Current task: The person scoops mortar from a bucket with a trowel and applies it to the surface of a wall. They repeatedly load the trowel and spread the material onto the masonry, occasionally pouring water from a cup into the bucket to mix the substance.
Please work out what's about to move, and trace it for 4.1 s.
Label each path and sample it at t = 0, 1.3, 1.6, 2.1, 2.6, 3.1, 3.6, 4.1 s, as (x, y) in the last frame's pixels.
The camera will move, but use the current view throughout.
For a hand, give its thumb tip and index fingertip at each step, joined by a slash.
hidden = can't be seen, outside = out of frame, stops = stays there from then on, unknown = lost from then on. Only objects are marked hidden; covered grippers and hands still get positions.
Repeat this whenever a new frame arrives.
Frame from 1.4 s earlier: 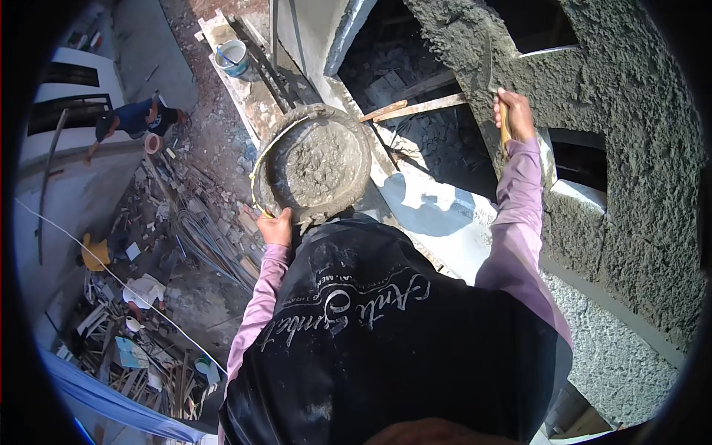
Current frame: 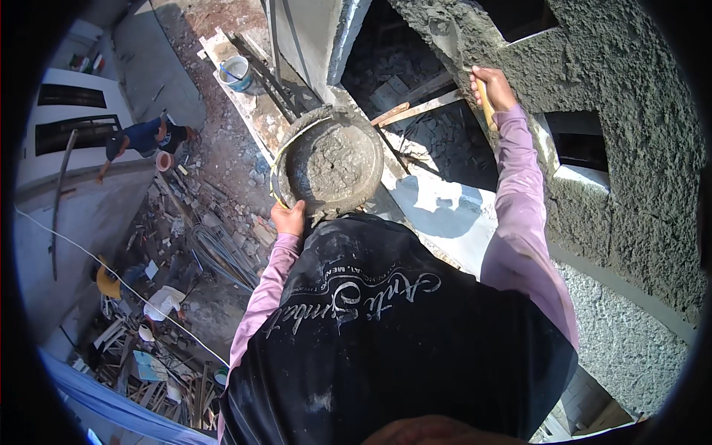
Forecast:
mortar bucket with yellow handle: (328, 161) (333, 173) (341, 168) (341, 166) (342, 167) (346, 167) (342, 167) (338, 167)
steel trowel with wooden handle: (459, 61) (484, 92) (377, 161) (368, 182) (479, 105) (370, 161) (381, 171) (534, 130)
left hand: (302, 203)/(297, 199) (305, 203)/(300, 198) (309, 197)/(306, 191) (312, 196)/(310, 190) (309, 202)/(306, 197) (317, 197)/(313, 191) (313, 198)/(310, 192) (311, 197)/(307, 191)
right hand: (473, 70)/(471, 81) (490, 103)/(484, 116) (387, 182)/(391, 177) (384, 186)/(390, 182) (487, 117)/(486, 128) (376, 180)/(382, 178) (399, 184)/(407, 179) (534, 144)/(528, 153)

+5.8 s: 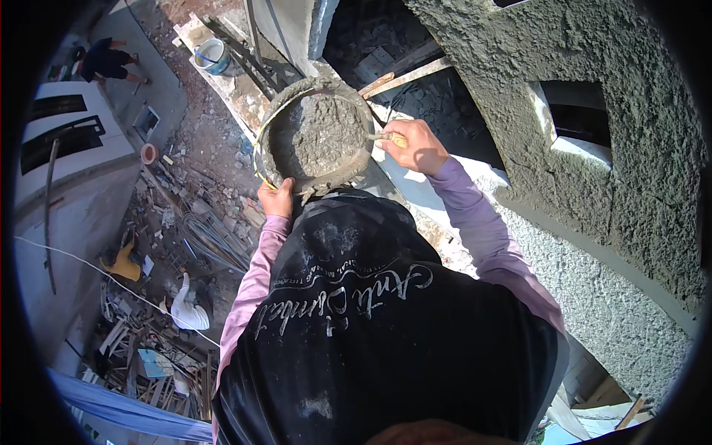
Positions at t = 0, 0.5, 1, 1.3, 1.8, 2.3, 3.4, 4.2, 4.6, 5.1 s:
mortar bucket with yellow handle: (315, 136) (316, 138) (331, 132) (331, 134) (324, 132) (326, 135) (329, 141) (326, 133) stops
steel trowel with wooden handle: (350, 133) (493, 100) (346, 150) (358, 148) (492, 70) (360, 126) (336, 169) (444, 117) (588, 61) (346, 140)
left hand: (289, 178)/(285, 173) (292, 181)/(287, 177) (299, 167)/(294, 166) (297, 165)/(294, 161) (294, 169)/(290, 168) (295, 173)/(291, 169) (298, 175)/(295, 168) (296, 170)/(291, 168) (300, 172)/(295, 167) (302, 170)/(298, 163)
right hand: (385, 138)/(389, 133) (498, 117)/(495, 127) (363, 154)/(366, 150) (377, 156)/(383, 149) (520, 86)/(518, 101) (374, 150)/(377, 145) (354, 181)/(357, 172) (490, 149)/(494, 145) (603, 85)/(600, 102) (365, 158)/(367, 151)

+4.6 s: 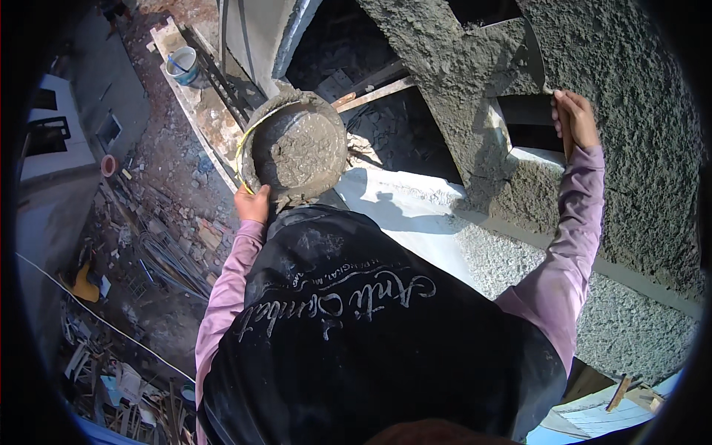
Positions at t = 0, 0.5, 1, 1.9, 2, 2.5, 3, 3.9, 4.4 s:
steel trowel with wooden handle: (540, 71) (311, 154) (303, 177) (534, 77) (604, 76) (320, 152) (313, 166) (339, 153) (429, 113)
right hand: (552, 91)/(550, 105) (329, 171)/(331, 164) (322, 184)/(322, 177) (568, 92)/(563, 106) (605, 91)/(598, 103) (332, 172)/(335, 167) (335, 179)/(333, 171) (365, 169)/(370, 161) (447, 118)/(448, 128)

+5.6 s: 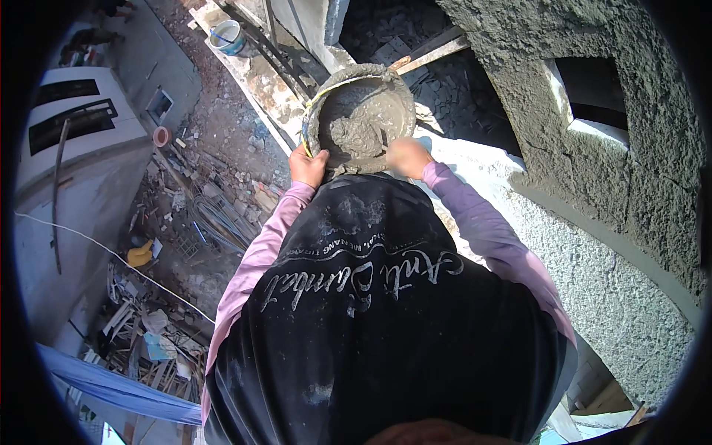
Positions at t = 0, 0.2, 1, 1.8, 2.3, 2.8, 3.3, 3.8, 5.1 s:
steel trowel with wooden handle: (372, 144) (394, 129) (476, 95) (369, 150) (473, 111) (636, 107) (378, 130) (375, 144) (373, 115)
right hand: (389, 156)/(393, 151) (418, 147)/(423, 139) (503, 119)/(507, 117) (388, 160)/(390, 153) (511, 142)/(514, 134) (638, 117)/(635, 127) (393, 140)/(397, 136) (394, 154)/(397, 148) (387, 133)/(390, 127)

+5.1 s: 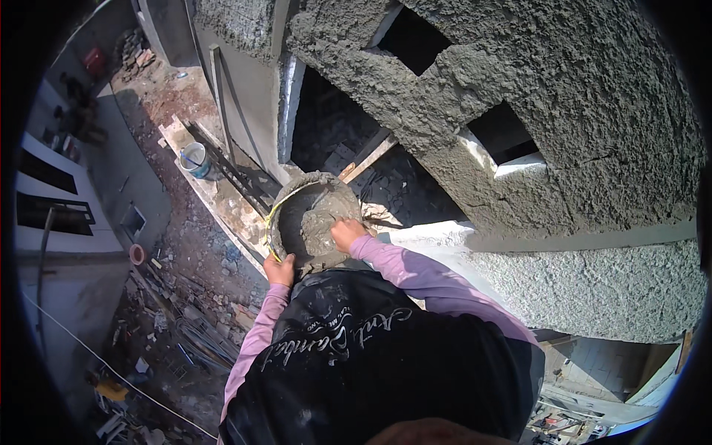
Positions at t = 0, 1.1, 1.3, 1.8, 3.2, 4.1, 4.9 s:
steel trowel with wooden handle: (329, 220) (411, 128) (492, 62) (344, 199) (330, 190) (313, 251) (320, 230)
right hand: (344, 233)/(345, 228) (449, 155)/(450, 147) (519, 66)/(516, 82) (369, 208)/(370, 201) (347, 204)/(348, 200) (317, 247)/(323, 251) (336, 244)/(334, 235)

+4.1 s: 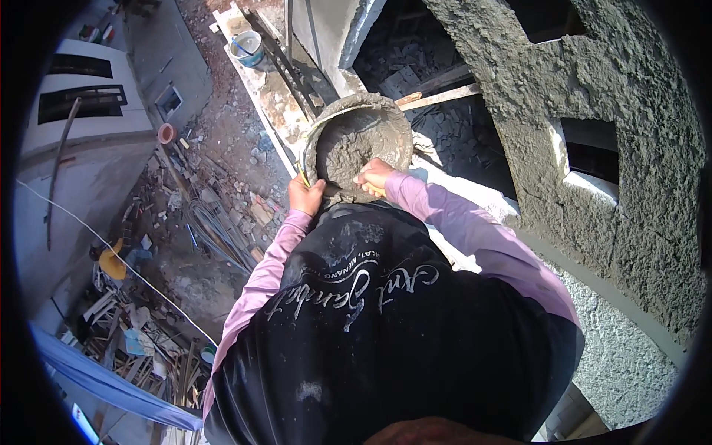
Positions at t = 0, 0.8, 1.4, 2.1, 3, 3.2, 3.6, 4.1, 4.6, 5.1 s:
mortar bucket with yellow handle: (358, 148) (357, 152) (352, 148) (353, 152) (346, 147) (339, 137) (326, 126) (312, 104) (315, 99) (320, 96)
steel trowel with wooden handle: (352, 178) (365, 158) (372, 154) (354, 154) (381, 126) (341, 155) (336, 126) (318, 114) (328, 110) (340, 110)
left hand: (321, 179)/(320, 175) (322, 181)/(321, 176) (320, 183)/(319, 179) (318, 182)/(316, 176) (308, 174)/(308, 168) (298, 166)/(298, 160) (287, 153)/(287, 146) (274, 131)/(274, 125) (281, 127)/(277, 111) (286, 125)/(285, 116)
right hand: (357, 176)/(362, 182) (377, 178)/(378, 168) (392, 163)/(394, 156) (369, 173)/(374, 169) (394, 155)/(399, 152) (360, 172)/(362, 169) (350, 145)/(354, 143) (333, 129)/(333, 121) (350, 119)/(350, 111) (357, 125)/(357, 114)

